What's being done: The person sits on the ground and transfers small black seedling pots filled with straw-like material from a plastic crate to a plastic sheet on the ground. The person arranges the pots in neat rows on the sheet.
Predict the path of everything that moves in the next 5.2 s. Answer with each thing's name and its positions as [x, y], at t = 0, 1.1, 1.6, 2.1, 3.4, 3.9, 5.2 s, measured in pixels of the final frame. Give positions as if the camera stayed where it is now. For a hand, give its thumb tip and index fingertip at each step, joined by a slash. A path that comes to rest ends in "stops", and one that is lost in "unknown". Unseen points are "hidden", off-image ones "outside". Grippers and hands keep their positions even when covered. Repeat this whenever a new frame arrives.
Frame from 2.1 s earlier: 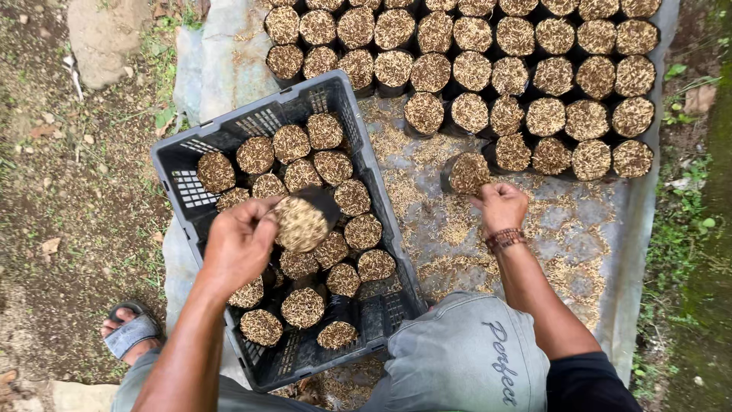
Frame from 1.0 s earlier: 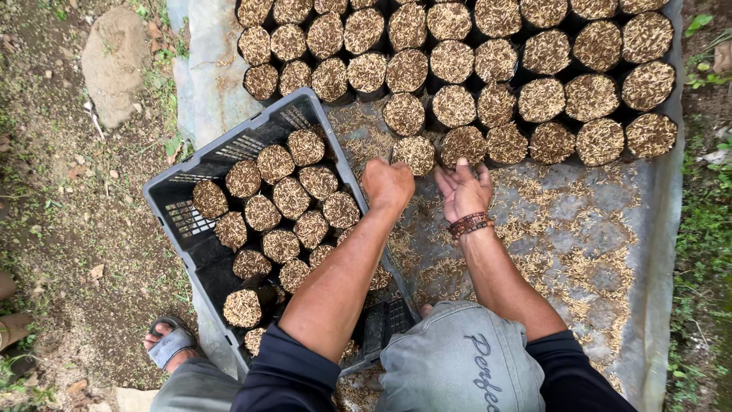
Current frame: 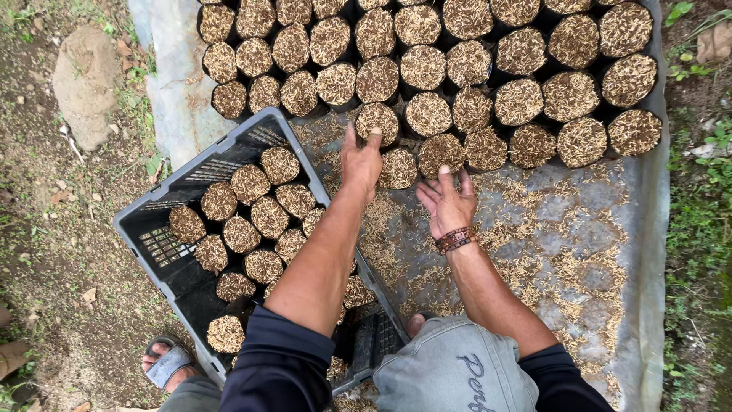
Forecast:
dark gray plastic crate: [261, 254] [261, 254] [261, 254] [285, 270] [219, 311] stops
black seedling pot with husk filling: [271, 366] [271, 366] [271, 366] [271, 366] [278, 372] [295, 174] [322, 136]
black seedling pot with pale husk filling: [225, 334] [225, 334] [225, 334] [225, 334] [223, 384] [233, 376] [296, 158]
left hand: [379, 137]/[349, 128] [390, 139]/[361, 121] [341, 164]/[306, 140] [193, 314]/[190, 322] [205, 382]/[200, 377] [218, 372]/[214, 378] [279, 159]/[278, 168]
right hand: [445, 171]/[463, 170] [448, 99]/[451, 99] [408, 175]/[411, 171] [336, 242]/[347, 242] [293, 347]/[303, 335] [331, 168]/[333, 179] [345, 162]/[317, 140]

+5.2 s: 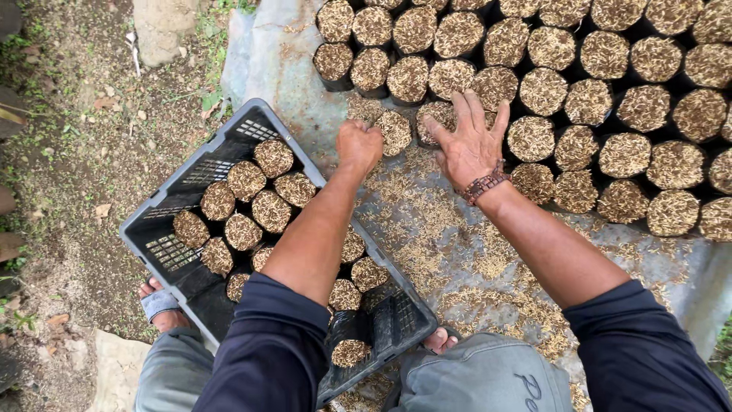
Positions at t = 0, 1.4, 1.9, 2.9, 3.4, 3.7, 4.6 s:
black seedling pot with pale husk filling: [391, 133] [409, 119] stops
black seedling pot with husk filling: [350, 353] [350, 353] [355, 355] [354, 106] [359, 120] [365, 116] [364, 112]
black seedling pot with husk filling: [238, 399] [238, 399] [247, 391] [260, 380] [261, 373] [261, 372] [302, 70]
left hand: [372, 128]/[368, 136] [324, 238]/[319, 247] [326, 352]/[313, 335] [268, 353]/[266, 350] [265, 352]/[264, 349] [263, 357]/[260, 352] [265, 65]/[258, 76]
right hand: [444, 154]/[426, 123] [371, 278]/[372, 266] [365, 343]/[365, 322] [385, 100]/[391, 111] [350, 142]/[331, 104] [368, 141]/[351, 125] [408, 167]/[413, 145]

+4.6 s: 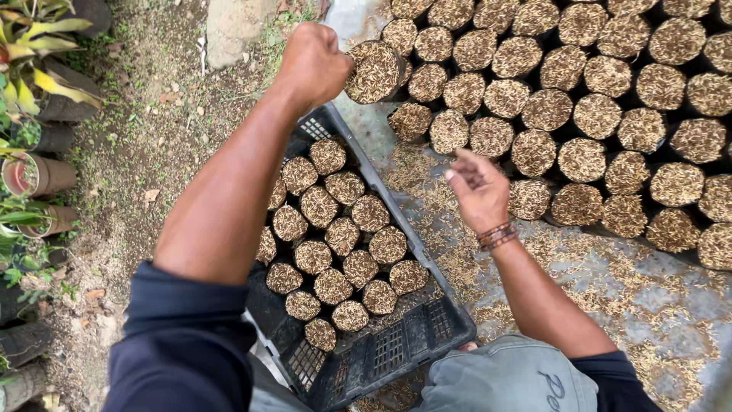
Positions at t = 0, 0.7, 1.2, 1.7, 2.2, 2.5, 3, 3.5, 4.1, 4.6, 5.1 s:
black seedling pot with husk filling: [373, 71] [372, 112] [380, 117] [385, 113] stops
black seedling pot with husk filling: [408, 277] [408, 277] [408, 277] [408, 277] [408, 277] [408, 277] [415, 277] [424, 277] [486, 191] [495, 190] [496, 180]
black seedling pot with husk filling: [388, 245] [388, 245] [388, 245] [388, 245] [388, 245] [388, 245] [384, 244] [398, 213] [455, 167] stops
left hand: [334, 66]/[327, 75] [352, 109]/[351, 115] [385, 104]/[373, 113] [384, 103]/[385, 103] [377, 94]/[356, 79] [339, 239]/[344, 239] [360, 292]/[357, 279] [317, 252]/[315, 244] [461, 183]/[442, 162] [454, 177]/[430, 159] [458, 172]/[435, 164]
right hand: [450, 175]/[457, 154] [416, 178]/[418, 165] [408, 127]/[408, 126] [412, 129]/[410, 127] [404, 159]/[406, 147] [393, 254]/[392, 253] [392, 277]/[401, 276] [411, 250]/[424, 249] [465, 187]/[474, 185] [495, 211]/[490, 216] [500, 195]/[491, 202]

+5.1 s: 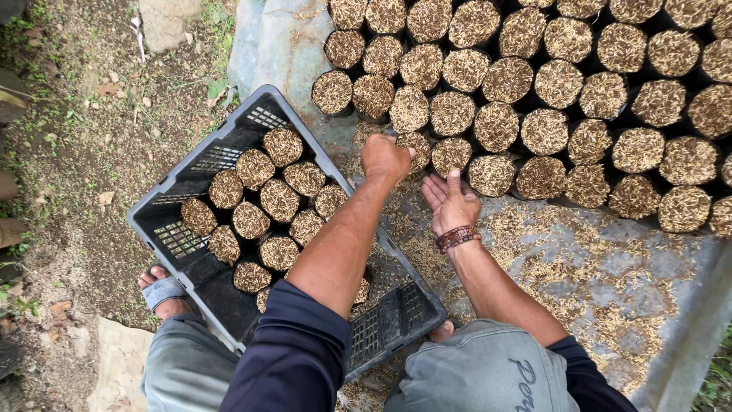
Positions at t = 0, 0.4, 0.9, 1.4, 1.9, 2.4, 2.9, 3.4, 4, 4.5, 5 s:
dark gray plastic crate: [286, 243] [286, 243] [291, 246] [277, 274] [280, 281] stops
black seedling pot with husk filling: [332, 201] [332, 201] [332, 201] [332, 201] [314, 212] [324, 236] [349, 129] [359, 139] stops
black seedling pot with husk filling: [304, 179] [304, 179] [304, 179] [304, 179] [304, 179] [286, 193] [267, 202] [287, 110] [328, 139] stops
left hand: [414, 152]/[391, 146] [412, 147]/[375, 126] [200, 263]/[183, 274] [197, 312]/[191, 326] [251, 235]/[252, 243] [293, 211]/[296, 224] [253, 228]/[259, 246] [250, 135]/[254, 151] [311, 132]/[299, 129] [316, 125]/[315, 101] [320, 127]/[304, 89]
right hand: [457, 171]/[450, 179] [454, 179]/[448, 184] [356, 224]/[358, 213] [325, 231]/[332, 215] [322, 239]/[316, 227] [332, 246]/[348, 247] [358, 139]/[367, 149] [357, 166]/[368, 160] [371, 161]/[365, 167] [373, 164]/[367, 162] [372, 169]/[365, 176]

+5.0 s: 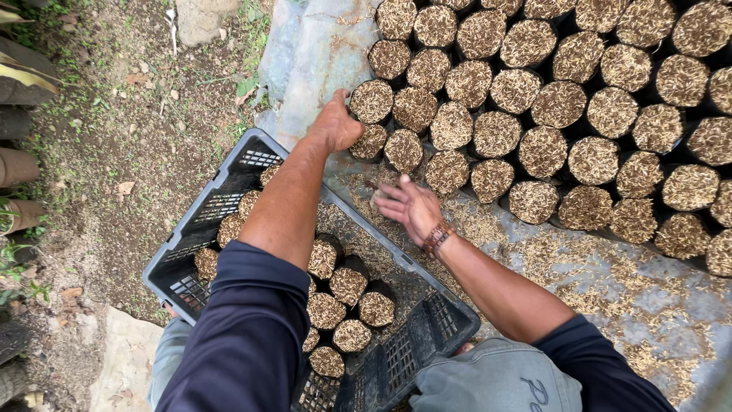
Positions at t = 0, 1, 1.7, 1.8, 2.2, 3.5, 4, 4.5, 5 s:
black seedling pot with husk filling: [492, 180] [494, 173] [490, 174] [489, 177] [494, 164] stops
black seedling pot with husk filling: [446, 172] [446, 172] [447, 162] [446, 165] [449, 151] stops
black seedling pot with husk filling: [403, 150] [408, 144] [411, 134] stops
black seedling pot with husk filling: [367, 141] [378, 130] [375, 122] stops
black seedling pot with husk filling: [348, 285] [348, 285] [348, 285] [348, 285] [348, 285] [532, 233] [725, 307] [716, 292] [716, 292]
black seedling pot with husk filling: [376, 309] [376, 309] [376, 309] [376, 309] [376, 309] [514, 302] outside outside outside
black seedling pot with husk filling: [321, 260] [321, 260] [321, 260] [321, 260] [321, 260] [328, 250] [380, 246] [592, 294] [566, 273]
black seedling pot with husk filling: [282, 229] [282, 229] [282, 229] [282, 229] hidden [292, 219] [332, 197] [541, 227] [517, 223]
left hand: [358, 128]/[345, 89] [410, 149]/[350, 97] [492, 199]/[455, 145] [486, 195]/[450, 141] [306, 190]/[302, 169] [312, 241]/[303, 242] [348, 229]/[343, 238] [556, 261]/[547, 263] [534, 253]/[527, 257]
right hand: [408, 175]/[398, 182] [491, 190]/[486, 195] [495, 187]/[481, 195] [489, 197]/[474, 206] [410, 269]/[404, 251] [542, 281]/[538, 278] outside outside outside

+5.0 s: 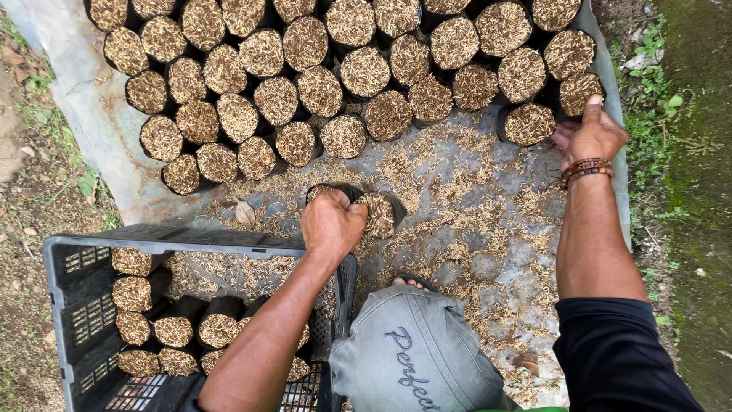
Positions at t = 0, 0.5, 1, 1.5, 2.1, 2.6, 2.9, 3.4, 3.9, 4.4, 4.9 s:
black seedling pot with husk filling: [580, 94] [568, 103] stops
black seedling pot with husk filling: [376, 214] [374, 186] [388, 185] [462, 155] [483, 129] stops
black seedling pot with husk filling: [326, 195] [329, 188] [337, 198] [353, 197] [353, 199] [364, 184] [398, 189] [440, 149] stops
left hand: [352, 210]/[349, 219] [353, 194]/[352, 204] [376, 188]/[371, 196] [342, 198]/[321, 189] [330, 206]/[330, 198] [345, 203]/[342, 197] [381, 190]/[375, 186] [402, 196]/[384, 183] [395, 198]/[378, 186] [391, 197]/[379, 182] [371, 204]/[360, 186]
right hand: [600, 95]/[584, 105] [552, 120]/[536, 130] [441, 184]/[438, 184] [481, 161]/[477, 170] [486, 142]/[486, 149] [454, 163]/[453, 169] [423, 186]/[421, 196] [465, 154]/[463, 164] [503, 142]/[504, 145] [562, 133]/[560, 137] [575, 150]/[571, 143]

